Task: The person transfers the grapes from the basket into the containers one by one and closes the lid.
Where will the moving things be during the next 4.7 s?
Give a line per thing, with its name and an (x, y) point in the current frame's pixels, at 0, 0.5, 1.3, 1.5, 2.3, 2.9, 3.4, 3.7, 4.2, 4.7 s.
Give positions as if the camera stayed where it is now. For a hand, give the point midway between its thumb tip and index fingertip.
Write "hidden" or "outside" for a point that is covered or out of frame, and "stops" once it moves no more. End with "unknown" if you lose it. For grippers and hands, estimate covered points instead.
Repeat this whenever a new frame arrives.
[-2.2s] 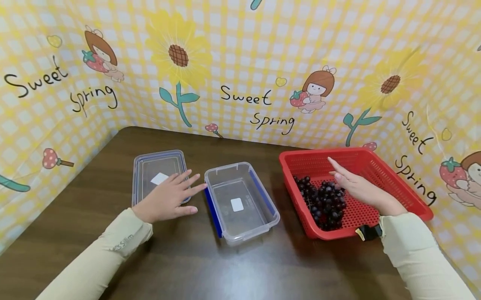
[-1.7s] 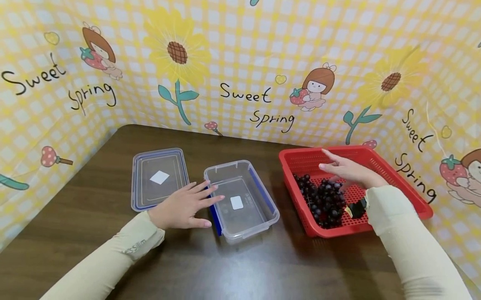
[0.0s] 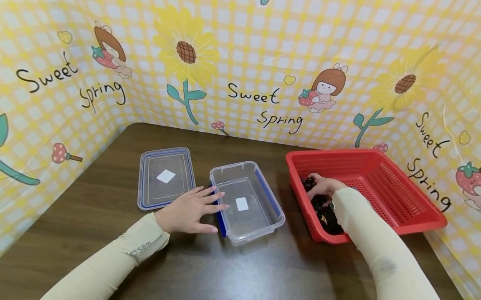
bunch of dark grapes: (316, 197) (317, 196) (324, 189) (325, 184) (304, 173) (264, 170) (248, 174) (244, 178) (241, 194) (241, 202)
right hand: (297, 187) (302, 187) (313, 178) (315, 173) (291, 161) (254, 157) (238, 161) (238, 168) (235, 185) (235, 191)

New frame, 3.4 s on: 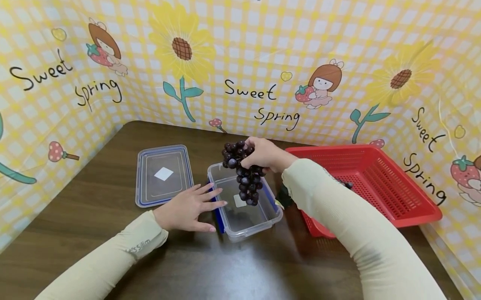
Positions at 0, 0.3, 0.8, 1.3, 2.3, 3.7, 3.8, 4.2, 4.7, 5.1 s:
bunch of dark grapes: (245, 171) (241, 175) (238, 191) (238, 199) (234, 205) stops
right hand: (235, 158) (235, 165) (233, 182) (232, 188) (225, 196) (235, 189) (236, 187) (256, 177) (296, 170) (329, 172)

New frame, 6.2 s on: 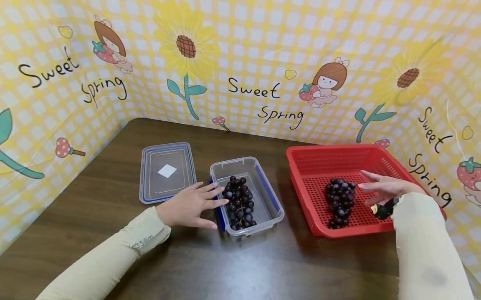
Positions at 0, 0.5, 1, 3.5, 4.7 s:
bunch of dark grapes: (340, 201) (340, 201) (336, 198) (321, 164) (256, 163)
right hand: (349, 176) (335, 182) (323, 185) (306, 149) (242, 149)

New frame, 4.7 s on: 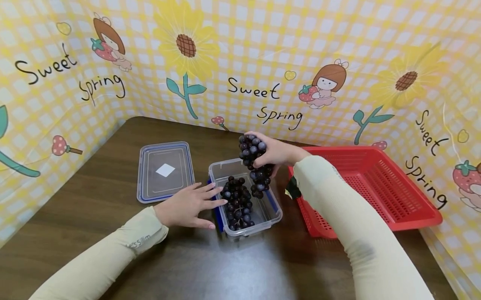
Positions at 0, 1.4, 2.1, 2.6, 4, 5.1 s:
bunch of dark grapes: (256, 164) (260, 188) (254, 195) (254, 195) (251, 199) (249, 196)
right hand: (241, 150) (246, 175) (237, 184) (234, 184) (235, 171) (241, 178)

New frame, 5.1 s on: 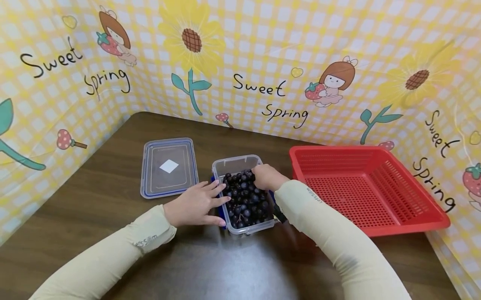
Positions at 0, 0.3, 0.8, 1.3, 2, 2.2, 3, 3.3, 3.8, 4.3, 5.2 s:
clear lid with blue trim: (169, 166) (169, 166) (169, 166) (169, 166) (169, 166) (167, 168) (164, 173) (172, 158) (212, 149) (241, 147) (243, 163)
left hand: (220, 211) (220, 211) (220, 210) (194, 163) (137, 159) (138, 160) (134, 181) (142, 168) (181, 160) (206, 156) (200, 154)
right hand: (244, 176) (245, 173) (250, 171) (217, 157) (186, 166) (183, 172) (184, 190) (194, 179) (238, 162) (268, 154) (275, 149)

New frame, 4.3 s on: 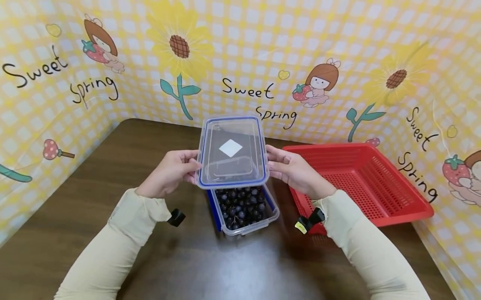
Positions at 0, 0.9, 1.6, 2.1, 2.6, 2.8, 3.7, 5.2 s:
clear lid with blue trim: (232, 149) (233, 164) (237, 153) (238, 149) (238, 166) (239, 171) (237, 178) (240, 187)
left hand: (197, 159) (190, 157) (201, 158) (200, 164) (203, 175) (203, 179) (205, 188) (207, 194)
right hand: (259, 155) (265, 149) (266, 162) (265, 166) (262, 175) (261, 177) (262, 183) (260, 188)

